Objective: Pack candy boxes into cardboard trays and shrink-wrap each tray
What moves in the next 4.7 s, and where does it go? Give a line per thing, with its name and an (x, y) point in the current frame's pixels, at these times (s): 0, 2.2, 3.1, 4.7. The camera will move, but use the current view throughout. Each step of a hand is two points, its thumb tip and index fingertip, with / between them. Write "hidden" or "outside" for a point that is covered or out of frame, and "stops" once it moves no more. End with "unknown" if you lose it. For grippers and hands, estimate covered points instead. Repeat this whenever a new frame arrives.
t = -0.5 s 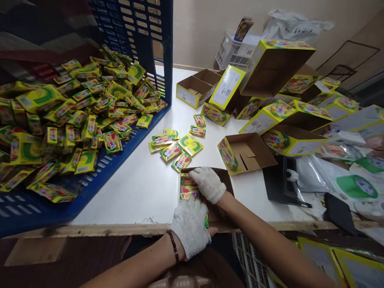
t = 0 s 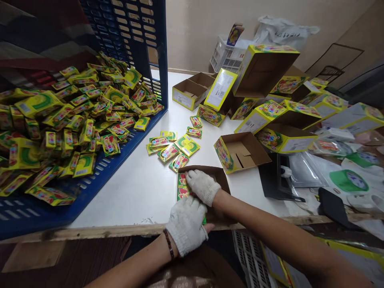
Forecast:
row of yellow-green candy boxes: (187, 193) (174, 198) (172, 192) (172, 192)
small stack of yellow-green candy boxes: hidden hidden (186, 144) (189, 162)
right hand: (191, 182)/(187, 178) (179, 187)/(183, 176) (183, 145)/(184, 143) (187, 171)/(182, 158)

